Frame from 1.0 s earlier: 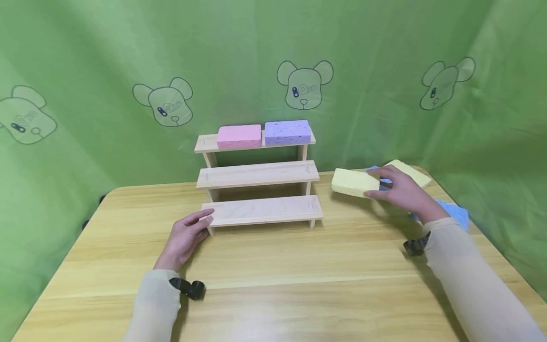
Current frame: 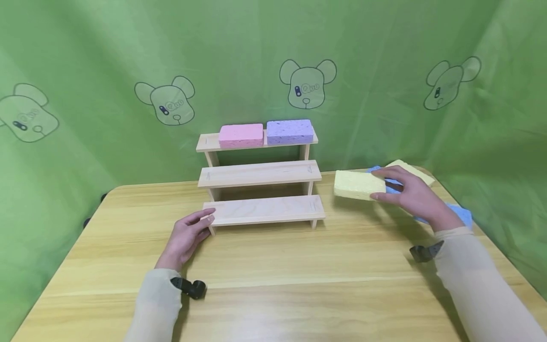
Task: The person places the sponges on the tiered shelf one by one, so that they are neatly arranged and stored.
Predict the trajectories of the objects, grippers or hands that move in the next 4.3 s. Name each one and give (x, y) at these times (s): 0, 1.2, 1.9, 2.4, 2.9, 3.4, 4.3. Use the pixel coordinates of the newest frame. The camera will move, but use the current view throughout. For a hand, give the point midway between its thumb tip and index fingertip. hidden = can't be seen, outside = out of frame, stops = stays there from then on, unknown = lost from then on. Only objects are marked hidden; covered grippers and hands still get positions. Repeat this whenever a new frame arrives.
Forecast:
yellow sponge: (360, 184) (348, 177) (329, 175) (313, 175) (299, 175) (286, 176) (259, 177)
right hand: (384, 184) (375, 176) (355, 173) (339, 174) (324, 172) (312, 173) (284, 174)

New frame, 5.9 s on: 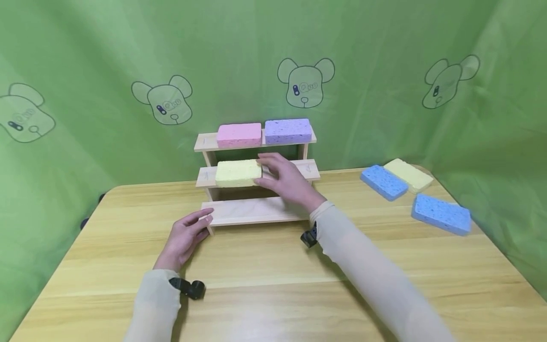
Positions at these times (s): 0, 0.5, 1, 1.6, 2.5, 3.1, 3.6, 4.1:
right hand: (269, 170) (289, 176) (316, 178) (352, 176) (404, 176) (405, 182) (403, 184) (401, 187)

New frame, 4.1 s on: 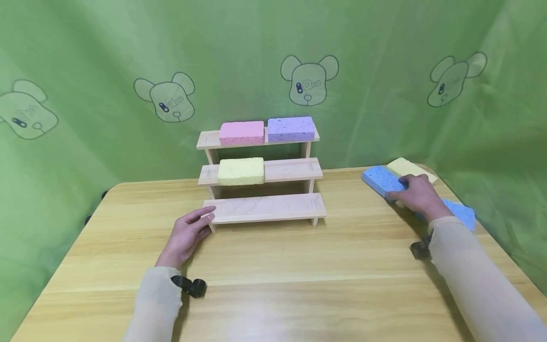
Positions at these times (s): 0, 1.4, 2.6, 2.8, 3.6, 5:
blue sponge: (385, 181) (372, 179) (363, 181) (363, 182) (359, 179) (325, 172)
right hand: (405, 186) (394, 182) (387, 184) (388, 184) (387, 180) (350, 172)

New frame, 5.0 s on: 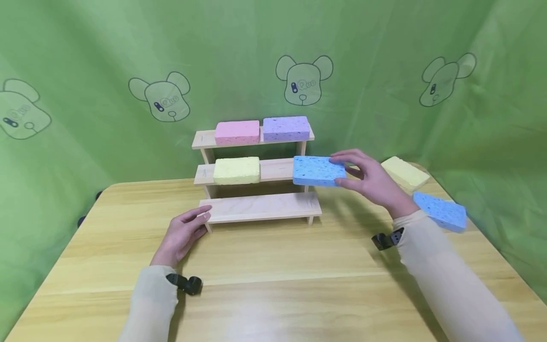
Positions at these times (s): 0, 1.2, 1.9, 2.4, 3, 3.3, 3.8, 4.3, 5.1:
blue sponge: (320, 171) (295, 168) stops
right hand: (344, 171) (321, 167) (319, 163) (321, 161) (345, 166) (352, 173) (355, 179) (371, 188) (409, 197)

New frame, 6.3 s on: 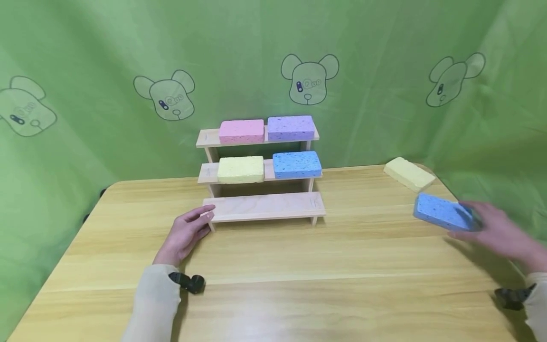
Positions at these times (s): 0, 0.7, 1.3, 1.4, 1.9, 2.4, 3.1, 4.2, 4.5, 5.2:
blue sponge: (444, 213) (446, 213) (445, 213) (444, 213) (439, 210) (431, 208) (412, 206) (385, 204) (375, 205) (364, 205)
right hand: (465, 216) (470, 217) (471, 217) (471, 215) (466, 212) (457, 211) (437, 210) (411, 205) (401, 206) (389, 204)

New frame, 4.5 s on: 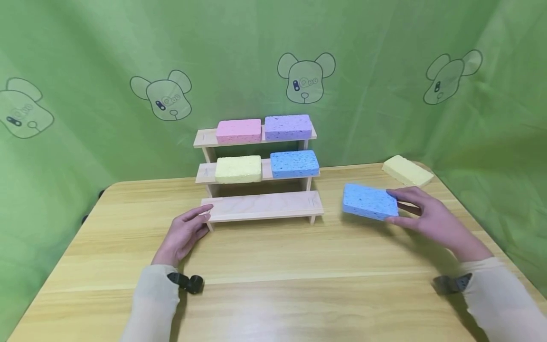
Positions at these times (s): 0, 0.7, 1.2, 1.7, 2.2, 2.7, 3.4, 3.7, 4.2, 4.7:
blue sponge: (370, 202) (360, 202) (346, 202) (337, 203) (322, 206) (306, 207) (283, 208) (278, 210) (271, 208) (260, 208)
right hand: (399, 204) (387, 203) (375, 202) (366, 202) (351, 205) (335, 204) (313, 206) (307, 207) (300, 205) (288, 205)

